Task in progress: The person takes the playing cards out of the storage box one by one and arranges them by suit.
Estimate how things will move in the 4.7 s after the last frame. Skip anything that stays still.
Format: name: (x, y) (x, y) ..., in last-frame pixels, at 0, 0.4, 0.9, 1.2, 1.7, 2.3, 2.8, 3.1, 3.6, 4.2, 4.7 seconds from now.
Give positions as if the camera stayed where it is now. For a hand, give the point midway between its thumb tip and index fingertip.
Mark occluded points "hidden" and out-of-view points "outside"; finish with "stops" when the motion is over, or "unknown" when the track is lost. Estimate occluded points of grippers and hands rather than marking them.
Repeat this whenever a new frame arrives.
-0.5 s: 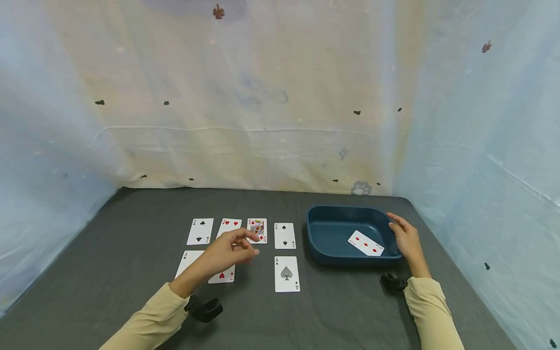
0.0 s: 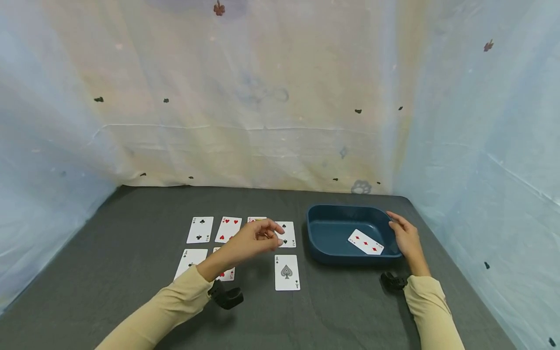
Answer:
left hand: (279, 240) (298, 233) (317, 222) (329, 219) (348, 221) (357, 224) (360, 228) (362, 233) (359, 233) stops

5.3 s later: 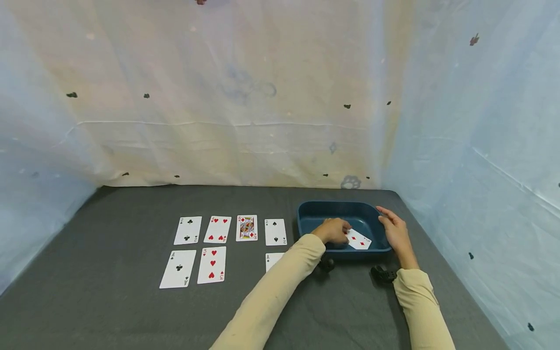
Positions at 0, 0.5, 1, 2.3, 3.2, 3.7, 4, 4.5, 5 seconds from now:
three of diamonds playing card: (355, 239) (351, 240) (349, 240) (346, 237) (347, 229) (346, 217) (349, 216) (348, 216) (334, 212)
left hand: (348, 237) (341, 233) (341, 236) (335, 236) (334, 224) (335, 218) (337, 217) (334, 216) (319, 215)

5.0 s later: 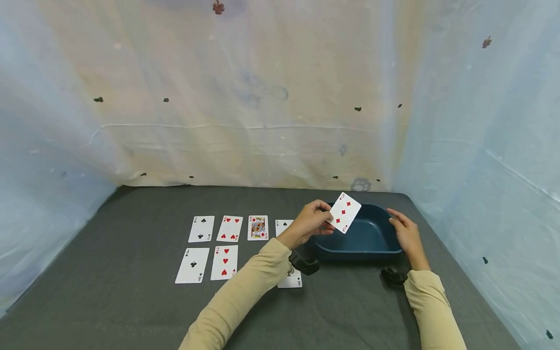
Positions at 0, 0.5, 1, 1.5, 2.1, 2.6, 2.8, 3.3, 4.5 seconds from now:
three of diamonds playing card: (344, 212) (331, 209) (315, 211) (294, 211) (271, 222) (261, 234) (259, 238) (255, 256) (255, 262)
left hand: (329, 216) (316, 216) (301, 218) (279, 221) (256, 233) (246, 244) (245, 248) (243, 256) (244, 263)

